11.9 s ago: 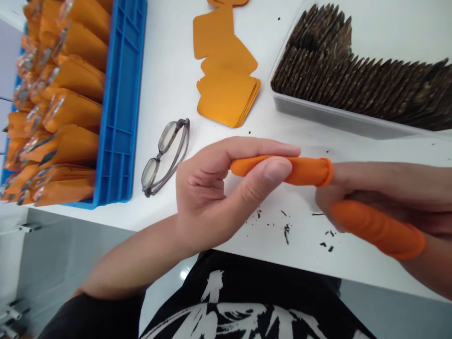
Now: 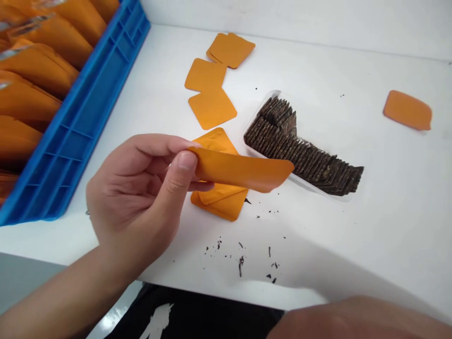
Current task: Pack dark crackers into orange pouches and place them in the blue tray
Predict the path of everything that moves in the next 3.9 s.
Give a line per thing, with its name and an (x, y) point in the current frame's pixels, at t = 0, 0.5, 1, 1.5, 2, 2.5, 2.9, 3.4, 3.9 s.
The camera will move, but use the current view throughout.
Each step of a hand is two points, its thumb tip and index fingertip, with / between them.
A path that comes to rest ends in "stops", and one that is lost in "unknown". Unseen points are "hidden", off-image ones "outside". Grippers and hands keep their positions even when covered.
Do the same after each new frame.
orange foil-lined pouch: (239, 170) (245, 169) (255, 226) (255, 235) (247, 245) (260, 228) (296, 247) (269, 270) (255, 243)
left hand: (194, 161)/(190, 149) (212, 178)/(202, 141) (243, 222)/(253, 208) (245, 226)/(239, 196) (267, 284)/(270, 185) (252, 235)/(265, 205) (265, 278)/(298, 221) (276, 305)/(317, 233) (254, 269)/(291, 212)

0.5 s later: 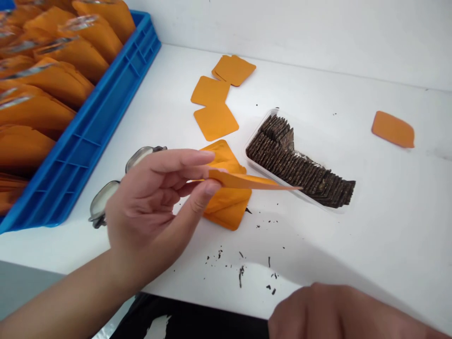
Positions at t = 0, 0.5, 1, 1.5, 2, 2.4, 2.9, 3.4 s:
orange foil-lined pouch: (249, 182) (258, 236) (257, 244) (250, 255) (262, 238) (296, 257) (270, 279) (257, 253)
left hand: (218, 189)/(211, 157) (246, 232)/(257, 219) (249, 236)/(244, 207) (269, 294)/(273, 200) (254, 244)/(268, 217) (266, 288)/(297, 232) (277, 315)/(315, 244) (255, 279)/(291, 223)

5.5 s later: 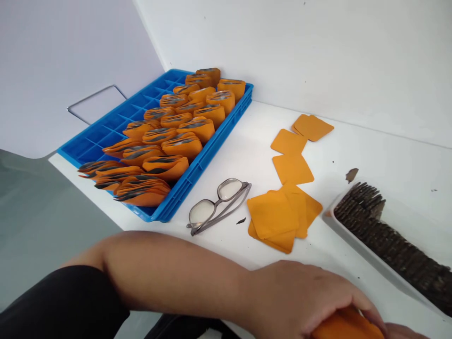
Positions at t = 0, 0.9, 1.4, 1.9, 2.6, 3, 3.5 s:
orange foil-lined pouch: (345, 327) (347, 324) (345, 336) (331, 302) (329, 295) (333, 310) (335, 317)
left hand: outside/(377, 337) outside/(376, 316) outside (321, 326)/(342, 304) (311, 315)/(326, 288) outside/(339, 304) outside/(354, 314)

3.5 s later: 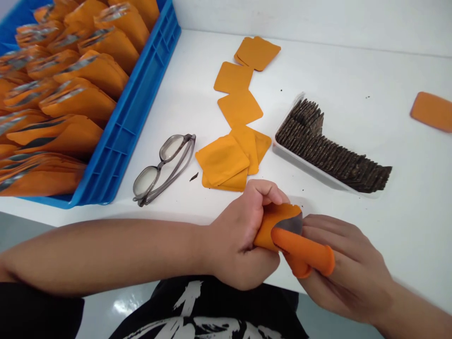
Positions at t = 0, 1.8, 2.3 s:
left hand: (269, 261)/(283, 217) (265, 260)/(279, 225) (264, 264)/(278, 231)
right hand: (302, 250)/(288, 262) outside/(267, 247) unknown

